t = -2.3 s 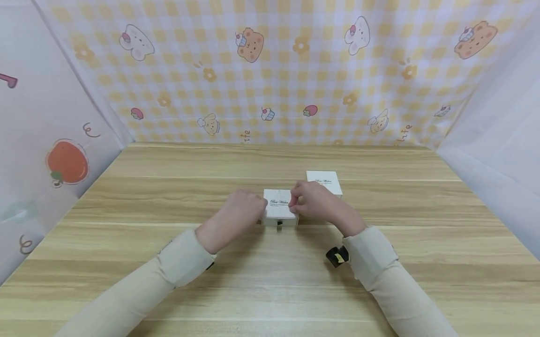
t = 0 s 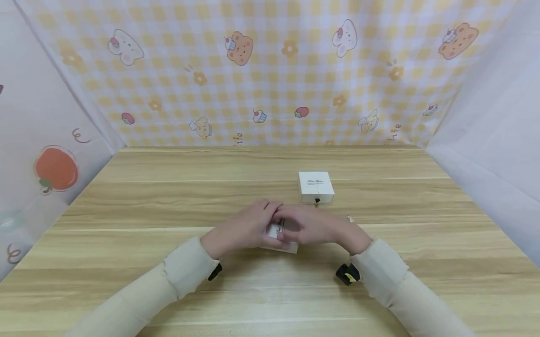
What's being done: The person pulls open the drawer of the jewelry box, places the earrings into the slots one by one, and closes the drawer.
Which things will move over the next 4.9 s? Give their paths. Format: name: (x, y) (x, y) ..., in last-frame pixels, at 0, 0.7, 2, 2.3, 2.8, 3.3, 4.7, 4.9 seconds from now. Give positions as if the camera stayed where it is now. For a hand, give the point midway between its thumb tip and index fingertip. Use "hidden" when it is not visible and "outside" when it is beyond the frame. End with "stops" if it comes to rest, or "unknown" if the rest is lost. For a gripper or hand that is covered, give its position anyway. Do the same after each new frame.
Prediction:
white jewelry box sleeve: (280, 233) (278, 235) (270, 238) stops
left hand: (283, 228) (281, 230) (268, 243) (269, 243) (272, 241) stops
right hand: (270, 231) (279, 238) (269, 237) (274, 234) (288, 233) (288, 237) (294, 238) (296, 238)

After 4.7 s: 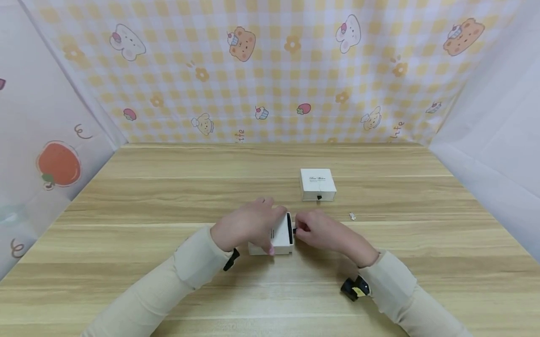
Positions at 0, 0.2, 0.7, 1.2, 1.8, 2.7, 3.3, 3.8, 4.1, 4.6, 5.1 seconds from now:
white drawer with black lining: (290, 232) (291, 232) (294, 231) (296, 231) (296, 231) (296, 231) (296, 231) (296, 231) (297, 232) (298, 232) (302, 231)
right hand: (296, 235) (298, 235) (303, 234) (307, 234) (309, 233) (290, 234) (291, 237) (292, 234) (294, 232) (297, 231) (305, 232)

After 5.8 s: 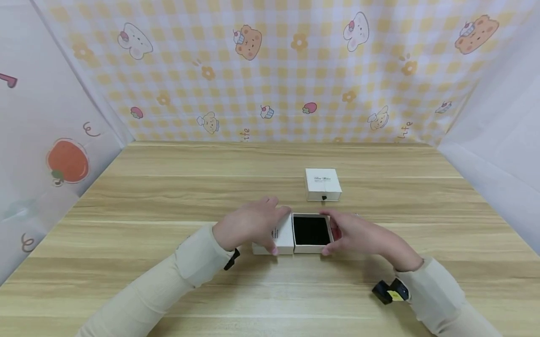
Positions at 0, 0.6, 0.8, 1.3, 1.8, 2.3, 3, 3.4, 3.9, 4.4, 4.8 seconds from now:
left hand: (280, 234) (280, 234) (280, 234) (294, 229) stops
right hand: (317, 232) (318, 231) (318, 231) (319, 232) (318, 231) (320, 229) (356, 204) (359, 216) (358, 214) (357, 216) (358, 220)

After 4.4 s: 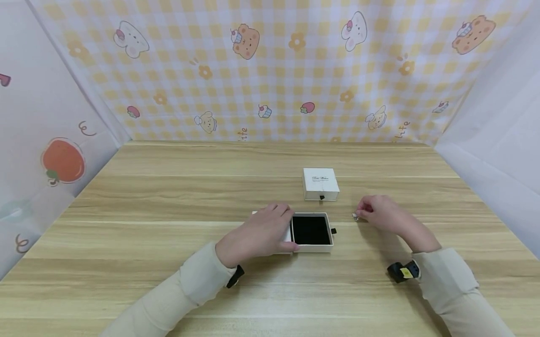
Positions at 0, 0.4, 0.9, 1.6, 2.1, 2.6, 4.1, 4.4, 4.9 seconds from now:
small white earring: (355, 216) (356, 217) (356, 211) (349, 206) (348, 204) (346, 207) (306, 230) stops
right hand: (355, 216) (356, 220) (357, 212) (349, 209) (346, 203) (343, 208) (307, 229) stops

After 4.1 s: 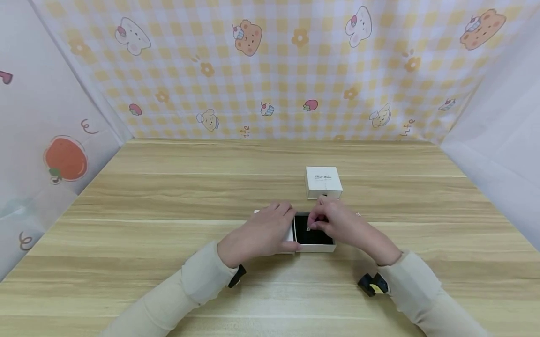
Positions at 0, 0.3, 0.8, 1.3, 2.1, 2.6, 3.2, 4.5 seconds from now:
right hand: (309, 228) (309, 229) (309, 226) (307, 225) (309, 224) (309, 224) (309, 222) (351, 201)

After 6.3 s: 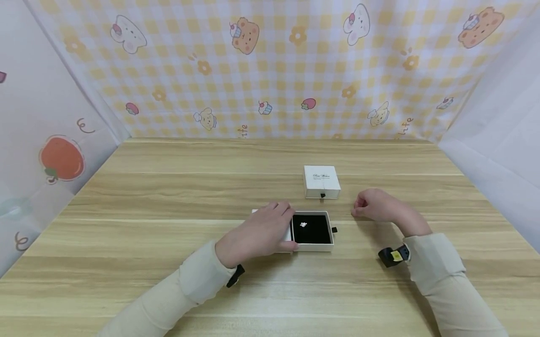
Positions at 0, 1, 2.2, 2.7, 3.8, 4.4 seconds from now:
small white earring: (354, 212) (351, 201) (314, 226) (307, 236) (305, 234) (303, 230)
right hand: (353, 213) (351, 206) (312, 221) (304, 231) (302, 234) (302, 229)

